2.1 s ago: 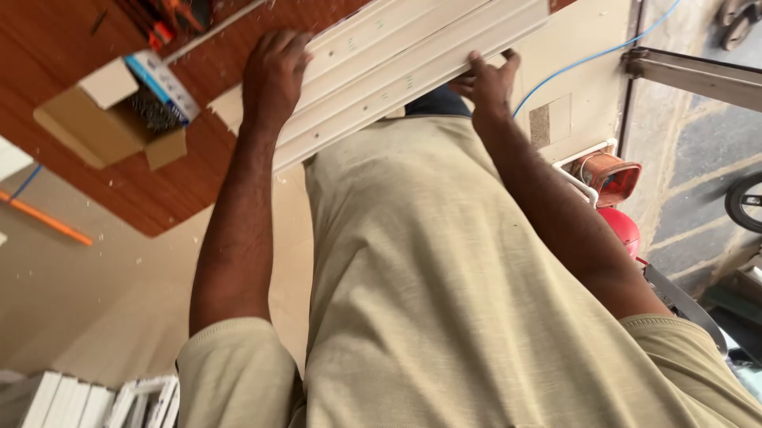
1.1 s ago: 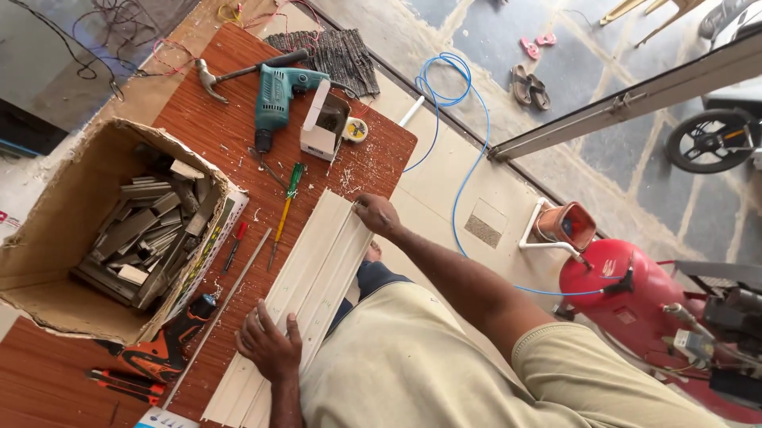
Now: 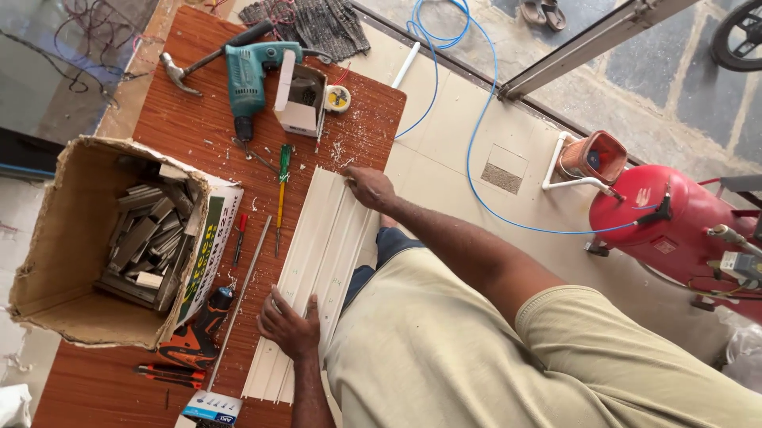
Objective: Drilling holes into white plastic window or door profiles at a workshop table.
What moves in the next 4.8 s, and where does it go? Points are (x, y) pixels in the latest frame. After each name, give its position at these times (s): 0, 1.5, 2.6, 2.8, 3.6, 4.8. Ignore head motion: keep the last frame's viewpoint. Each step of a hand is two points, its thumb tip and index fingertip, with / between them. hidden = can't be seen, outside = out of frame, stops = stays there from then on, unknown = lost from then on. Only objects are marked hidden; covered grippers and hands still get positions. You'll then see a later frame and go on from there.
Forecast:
white plastic profile: (293, 279) (284, 276) (253, 268) stops
white plastic profile: (327, 289) (315, 288) (289, 279) stops
left hand: (315, 294)/(271, 287) (306, 298)/(264, 291) (314, 299)/(270, 292) (311, 297)/(268, 286) (276, 275)/(236, 269) (218, 365)/(183, 375)
right hand: (345, 181)/(344, 173) (344, 185)/(352, 180) (438, 192)/(455, 182) (488, 204)/(532, 199) (434, 128)/(436, 107) (220, 284)/(213, 286)

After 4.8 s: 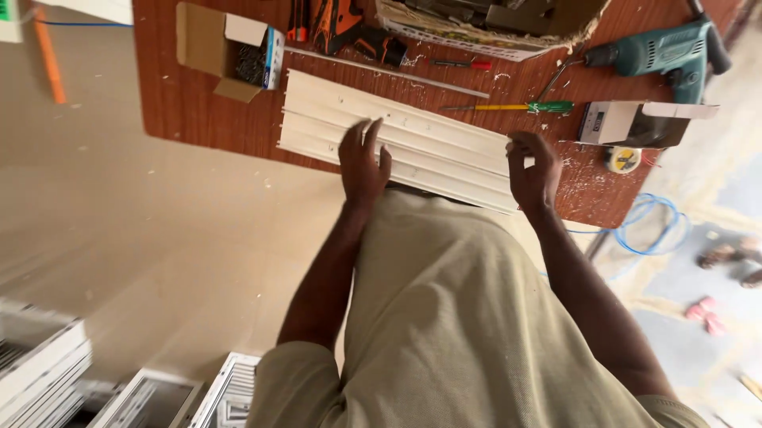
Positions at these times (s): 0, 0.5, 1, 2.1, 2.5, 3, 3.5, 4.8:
short steel channel piece: hidden hidden hidden hidden hidden outside (617, 154) (605, 165)
short steel channel piece: hidden hidden hidden hidden hidden hidden (574, 156) (482, 142)
left hand: (385, 146)/(378, 116) (390, 119)/(385, 83) (395, 115)/(390, 80) (400, 110)/(395, 77) (399, 99)/(394, 64) (405, 88)/(400, 54) (585, 189)/(582, 163) (463, 150)/(494, 114)

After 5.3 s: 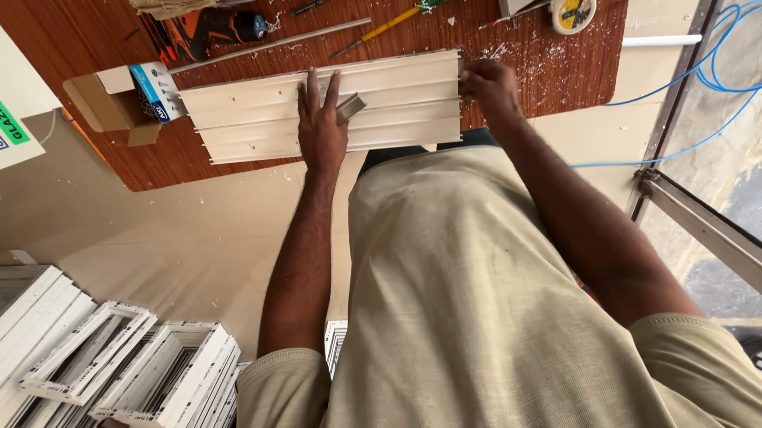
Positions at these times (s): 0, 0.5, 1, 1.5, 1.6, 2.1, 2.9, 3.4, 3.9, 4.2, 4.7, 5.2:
short steel channel piece: (350, 107) (350, 113) (362, 111) (490, 103) (509, 109) (475, 117) hidden hidden hidden hidden hidden hidden
tape measure: (574, 13) (574, 13) (574, 13) hidden hidden hidden hidden hidden (515, 90) (495, 112) (525, 131) (520, 126)
left hand: (338, 118)/(336, 71) (342, 125)/(335, 76) (356, 122)/(346, 76) (418, 133)/(392, 70) (389, 133)/(362, 73) (371, 145)/(356, 82) (373, 146)/(357, 81) (371, 148)/(357, 84) (459, 117)/(458, 84) (468, 100)/(475, 107) (410, 123)/(402, 102) (354, 111)/(321, 83)
right hand: (471, 68)/(467, 68) (461, 92)/(448, 77) (469, 91)/(471, 71) (515, 106)/(513, 105) (536, 112)/(534, 115) (493, 115)/(492, 117) (468, 132)/(456, 122) (557, 52)/(591, 26) (506, 96)/(527, 76) (476, 122)/(500, 102) (514, 124)/(513, 119) (508, 125)/(511, 117)

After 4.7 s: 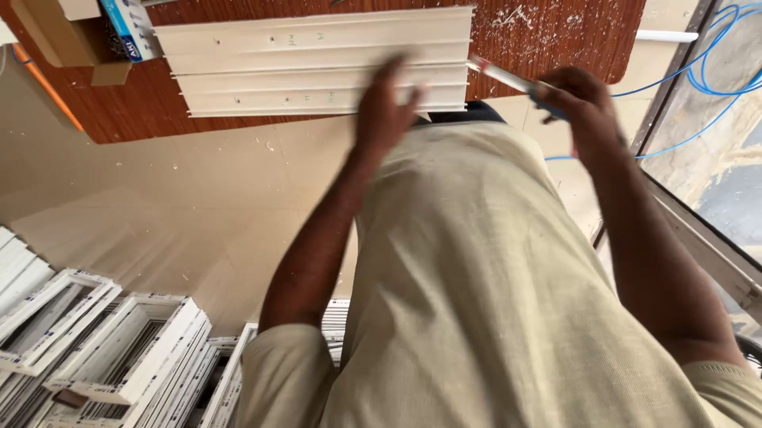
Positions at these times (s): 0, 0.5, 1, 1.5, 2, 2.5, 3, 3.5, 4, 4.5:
tape measure: (551, 100) (541, 95) (525, 92) (495, 88) (494, 88) (576, 55) (545, 41) (502, 24) (491, 20) (607, 26)
left hand: (426, 80)/(419, 55) (362, 63)/(327, 25) (363, 63)/(328, 28) unknown
right hand: (542, 90)/(539, 86) (531, 93)/(534, 85) (514, 89)/(519, 79) (483, 89)/(493, 73) (491, 84)/(502, 69) (573, 42)/(584, 36) (545, 31)/(548, 21) (504, 18)/outside (490, 10)/outside (619, 8)/outside

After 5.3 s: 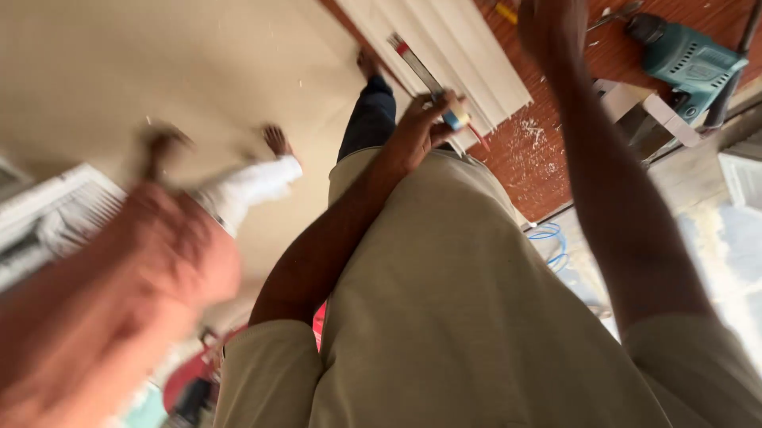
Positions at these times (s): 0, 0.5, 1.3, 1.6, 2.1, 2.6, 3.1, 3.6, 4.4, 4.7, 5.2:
tape measure: (455, 115) (434, 120) (426, 127) (426, 125) (434, 122) (437, 110) (440, 113) (445, 117) (428, 86) (416, 76) (406, 78)
marker pen with red end: hidden hidden (531, 87) (544, 95) (505, 52) (467, 10) (473, 15) outside (540, 4) outside hidden
left hand: (447, 96)/(451, 96) (474, 114)/(475, 121) (477, 97)/(480, 96) (480, 93)/(487, 94) (490, 93)/(497, 95) (496, 89)/(502, 93) (499, 92)/(505, 96) (507, 102)/(513, 98) (493, 60)/(496, 60) (479, 51)/(490, 59) (468, 51)/(484, 61)
right hand: (498, 60)/(503, 51) (528, 31)/(524, 27) (528, 85)/(526, 83) (542, 90)/(550, 83) (467, 1)/(461, 16) outside outside outside (520, 6)/(514, 5) outside outside

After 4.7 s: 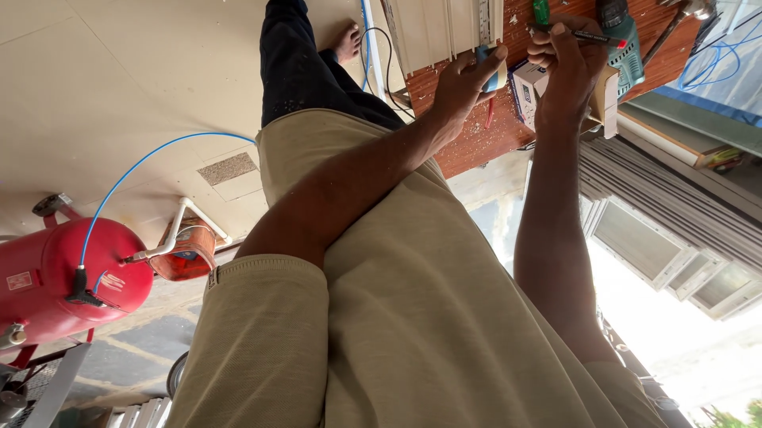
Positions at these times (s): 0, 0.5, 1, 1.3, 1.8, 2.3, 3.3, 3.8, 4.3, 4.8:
tape measure: (492, 70) (481, 69) (475, 62) (470, 62) (474, 62) (525, 93) (529, 122) stops
marker pen with red end: (580, 36) hidden hidden hidden hidden (544, 80) (513, 52) (486, 29) outside outside
red marker cap: (523, 104) (523, 104) (523, 104) (523, 104) (523, 104) (523, 104) (495, 49) outside outside outside
left hand: (499, 57)/(490, 65) (488, 50)/(484, 64) (482, 47)/(477, 58) (477, 47)/(472, 60) (479, 50)/(472, 62) (515, 86)/(517, 82) outside outside outside outside
right hand: (561, 26)/(554, 23) outside outside outside outside (508, 111)/(547, 84) (477, 67)/(490, 58) (487, 10)/outside outside outside

